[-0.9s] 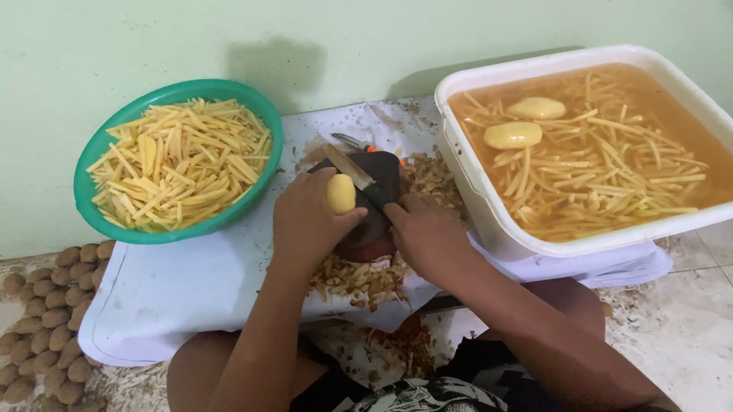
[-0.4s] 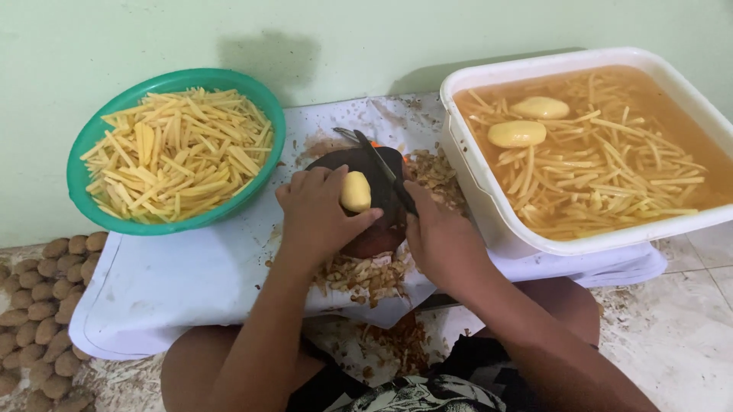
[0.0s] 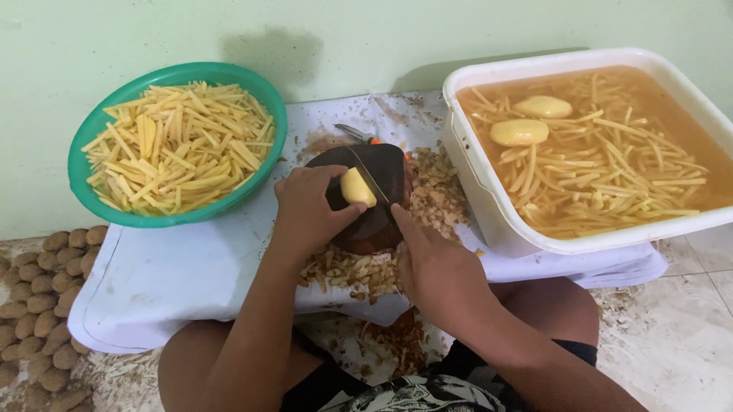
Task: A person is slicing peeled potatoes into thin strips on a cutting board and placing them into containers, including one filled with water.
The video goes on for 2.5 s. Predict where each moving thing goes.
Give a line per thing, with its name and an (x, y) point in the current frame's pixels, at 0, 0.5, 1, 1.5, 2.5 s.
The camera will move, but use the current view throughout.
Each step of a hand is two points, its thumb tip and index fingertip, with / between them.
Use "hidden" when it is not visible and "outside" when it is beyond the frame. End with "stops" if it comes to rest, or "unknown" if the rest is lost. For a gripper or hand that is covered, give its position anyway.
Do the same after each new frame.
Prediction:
black-handled kitchen knife: (372, 181) (365, 187) (364, 187) (363, 186) (373, 205)
left hand: (363, 207)/(344, 170) (361, 205)/(346, 150) stops
right hand: (407, 250)/(395, 209) (397, 253)/(383, 214) (396, 251)/(383, 212) (395, 245)/(381, 204) (397, 273)/(385, 231)

